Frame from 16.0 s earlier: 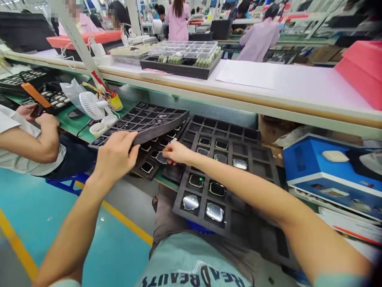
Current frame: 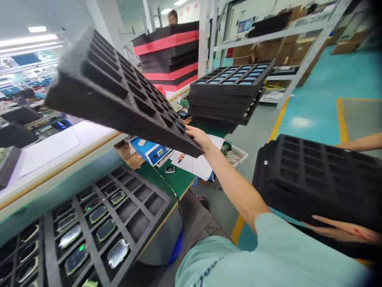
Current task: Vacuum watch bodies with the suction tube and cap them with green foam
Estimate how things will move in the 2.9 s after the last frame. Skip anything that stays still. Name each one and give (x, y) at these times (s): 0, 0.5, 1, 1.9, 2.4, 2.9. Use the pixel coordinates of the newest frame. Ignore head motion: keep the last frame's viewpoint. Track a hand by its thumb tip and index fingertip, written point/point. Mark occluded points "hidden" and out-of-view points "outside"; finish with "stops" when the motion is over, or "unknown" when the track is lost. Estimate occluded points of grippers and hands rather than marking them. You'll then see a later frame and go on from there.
empty black foam grid tray: (125, 96) (124, 106) (122, 117) (89, 229) outside hidden

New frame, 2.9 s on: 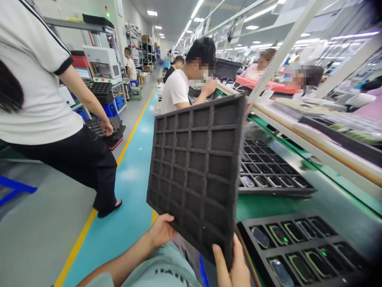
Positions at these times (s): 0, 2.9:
right hand: (213, 237)/(221, 226) (166, 207)/(169, 210)

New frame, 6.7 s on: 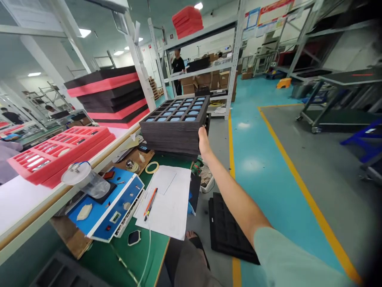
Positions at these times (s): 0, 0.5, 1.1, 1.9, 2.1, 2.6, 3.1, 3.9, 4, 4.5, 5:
clear suction tube with metal tip: (148, 251) (153, 283) outside (132, 276) (129, 267) (131, 268) (131, 267) (131, 268) (131, 268) (131, 265) (133, 260)
right hand: (203, 126)/(202, 124) (156, 256)/(163, 237) outside outside outside outside outside outside outside outside outside

